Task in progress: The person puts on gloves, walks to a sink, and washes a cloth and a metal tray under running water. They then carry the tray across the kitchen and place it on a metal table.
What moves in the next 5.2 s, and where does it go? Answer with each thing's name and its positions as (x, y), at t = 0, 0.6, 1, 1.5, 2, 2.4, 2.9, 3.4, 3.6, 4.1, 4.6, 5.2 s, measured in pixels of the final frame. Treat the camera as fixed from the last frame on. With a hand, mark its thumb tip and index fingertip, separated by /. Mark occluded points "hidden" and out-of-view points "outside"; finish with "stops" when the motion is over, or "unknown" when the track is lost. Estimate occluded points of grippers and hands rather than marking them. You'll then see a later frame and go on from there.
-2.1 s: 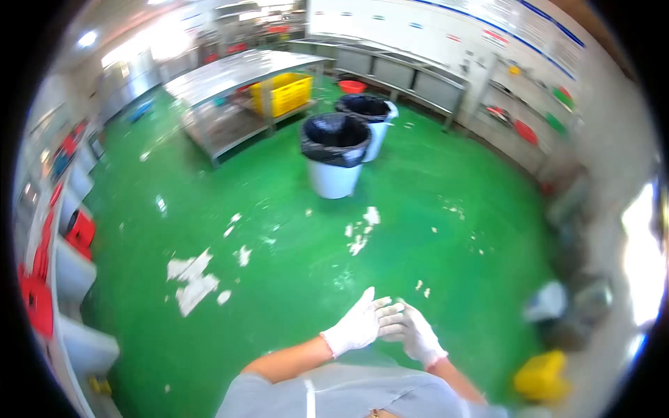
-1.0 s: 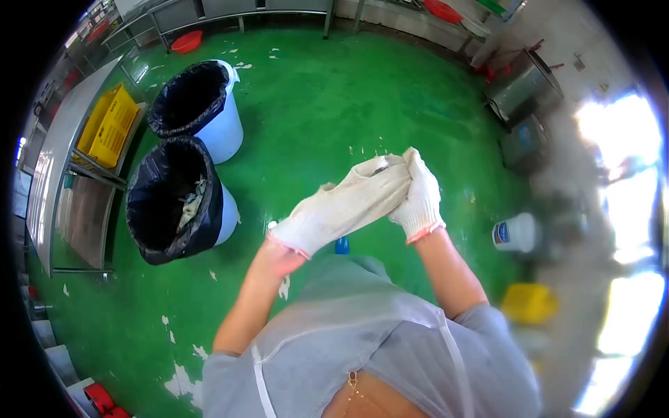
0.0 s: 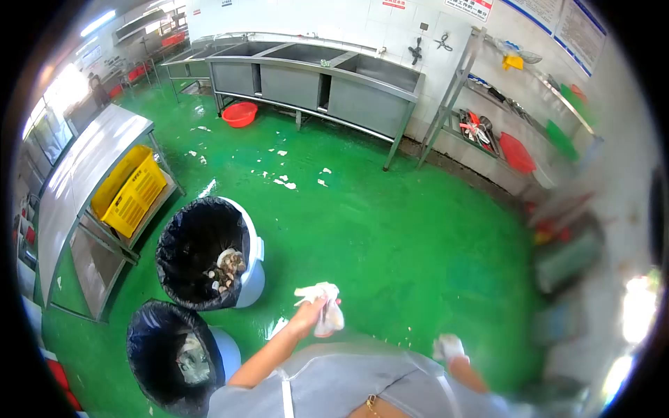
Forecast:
white glove with pink cuff: (324, 306) (291, 197) (271, 203) (240, 165) (213, 151) (196, 143) (181, 121) (171, 105) (173, 87) (178, 63) (194, 60) (194, 60)
left hand: (325, 294)/(332, 293) (298, 151)/(298, 145) (267, 159)/(267, 159) (241, 132)/(234, 140) (213, 160)/(211, 166) (194, 118)/(193, 123) (179, 118)/(177, 122) (169, 85)/(169, 87) (170, 68)/(171, 70) (177, 49)/(178, 49) (188, 47)/(189, 49) (187, 62)/(187, 62)
right hand: (434, 346)/(437, 342) (406, 204)/(404, 208) (346, 160)/(346, 162) (338, 128)/(341, 129) (281, 54)/(284, 48) (274, 57)/(279, 54) (258, 40)/(260, 40) (210, 49)/(215, 46) (203, 50)/(205, 48) (190, 53)/(191, 51) (193, 51)/(195, 50) (195, 52)/(197, 51)

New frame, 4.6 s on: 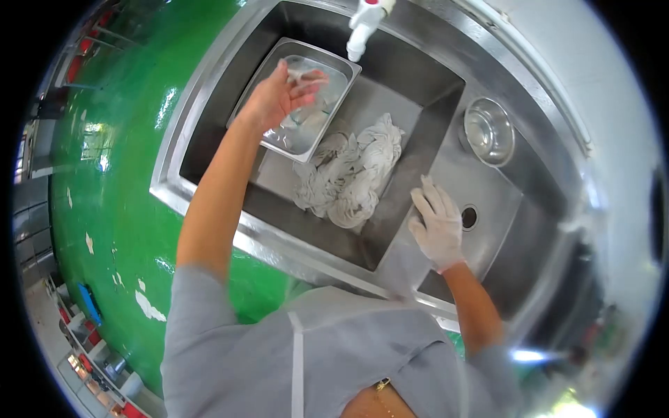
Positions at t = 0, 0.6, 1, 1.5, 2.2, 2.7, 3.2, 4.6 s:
white glove with green cuff: hidden (280, 103) (274, 94) (247, 96) (232, 68) (202, 67) (231, 138) (272, 281)
left hand: (282, 69)/(297, 75) (267, 96)/(268, 94) (253, 93)/(256, 93) (224, 71)/(223, 80) (200, 35)/(195, 49) (161, 39)/(171, 42) (192, 121)/(192, 102) (229, 250)/(243, 245)
right hand: (417, 218)/(419, 191) (422, 205)/(422, 184) (423, 203)/(423, 185) (426, 204)/(426, 185) (430, 211)/(430, 187) (422, 206)/(426, 180) (261, 133)/(259, 127) (305, 290)/(307, 297)

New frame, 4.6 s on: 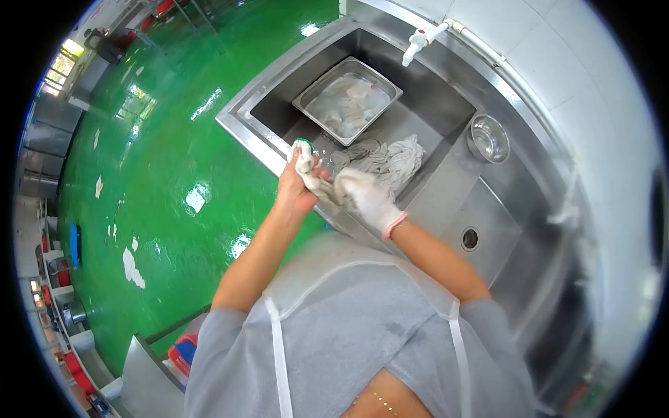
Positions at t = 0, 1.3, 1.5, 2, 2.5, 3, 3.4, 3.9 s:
white glove with green cuff: (317, 178) (215, 147) (203, 182) (194, 267) (174, 318) (220, 389) outside (340, 416)
left hand: (292, 146)/(303, 148) (218, 151)/(220, 150) (203, 176)/(210, 177) (190, 263)/(191, 257) (162, 312)/(167, 308) (213, 392)/(215, 389) outside outside
right hand: (344, 187)/(343, 195) (235, 141)/(242, 140) (215, 159)/(221, 157) (191, 202)/(197, 199) (141, 248)/(147, 250) (156, 286)/(164, 286) (164, 299)/(166, 297) (228, 379)/(232, 378)

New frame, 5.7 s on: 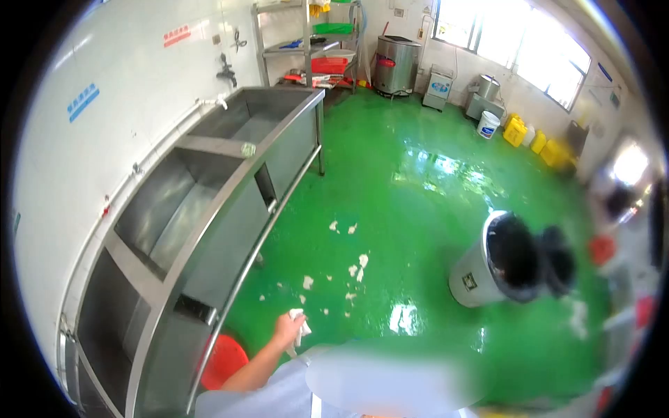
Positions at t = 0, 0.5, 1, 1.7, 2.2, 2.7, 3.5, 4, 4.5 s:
white glove with green cuff: (300, 327) (311, 222) (337, 137) (355, 80) (363, 72) (350, 67) (350, 72) (345, 43) (312, 29)
steel cleaver: hidden hidden hidden hidden (328, 65) (328, 65) (328, 65) (327, 62) (353, 48)
left hand: (305, 315)/(302, 314) (313, 209)/(312, 215) (338, 131)/(336, 134) (357, 79)/(356, 81) (366, 71)/(364, 72) (352, 66)/(350, 68) (351, 71)/(349, 73) (345, 43)/(344, 45) (315, 30)/(311, 30)
right hand: (433, 360)/(433, 358) (433, 251)/(432, 250) (435, 222)/(434, 224) (360, 76)/(357, 83) (376, 65)/(375, 67) (366, 62)/(364, 63) (335, 60)/(334, 61) (340, 60)/(339, 61) (366, 46)/(365, 46)

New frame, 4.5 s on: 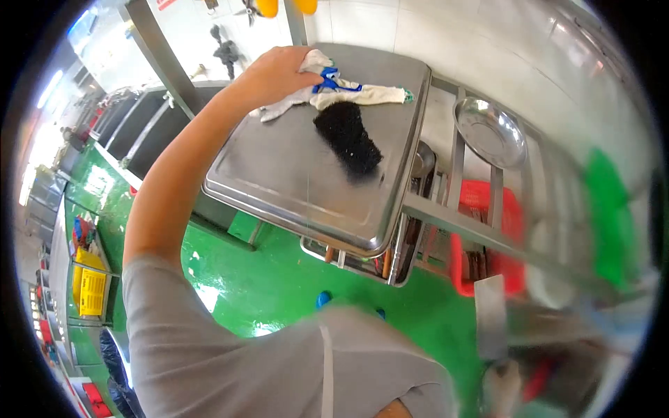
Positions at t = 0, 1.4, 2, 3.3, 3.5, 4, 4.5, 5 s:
white glove with green cuff: (311, 67) (219, 180) (226, 172) (239, 165) stops
steel cleaver: (491, 318) (273, 178) (267, 175) (270, 195) (274, 194) (278, 184) (277, 186) (271, 181)
left hand: (317, 82)/(306, 70) (215, 182)/(218, 177) (225, 169)/(224, 162) (239, 159)/(238, 156) stops
right hand: (494, 368)/(503, 362) (294, 251)/(302, 200) (285, 252)/(299, 197) (302, 282)/(317, 231) (313, 284)/(330, 225) (304, 273)/(319, 209) (299, 270)/(318, 215) (292, 258)/(308, 210)

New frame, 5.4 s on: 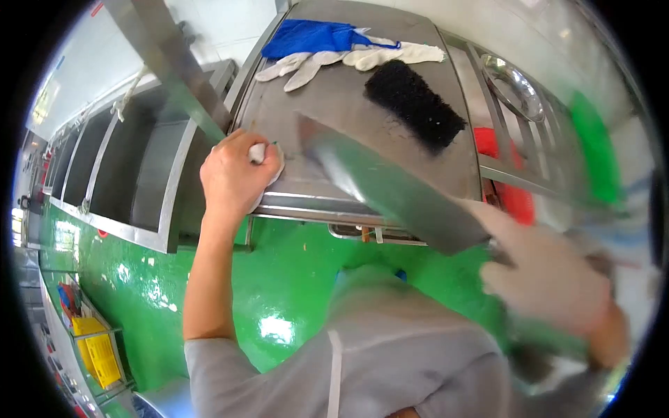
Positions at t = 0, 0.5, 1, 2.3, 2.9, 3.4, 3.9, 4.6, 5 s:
white glove with green cuff: (264, 158) (271, 158) (264, 269) (336, 390) outside outside outside (101, 346) (74, 305)
steel cleaver: (393, 188) (467, 138) (535, 257) hidden hidden hidden hidden hidden hidden
left hand: (272, 148)/(265, 147) (286, 165)/(272, 143) (272, 254)/(264, 246) (323, 381)/(314, 375) outside outside outside (93, 347)/(97, 346) (68, 304)/(72, 304)
right hand: (505, 268)/(476, 201) (548, 257)/(539, 180) (525, 304)/(531, 301) (434, 204)/(411, 195) (265, 384)/(260, 372) (186, 398)/(174, 383) (134, 313)/(139, 309) (108, 237)/(109, 235) (78, 243)/(79, 242)

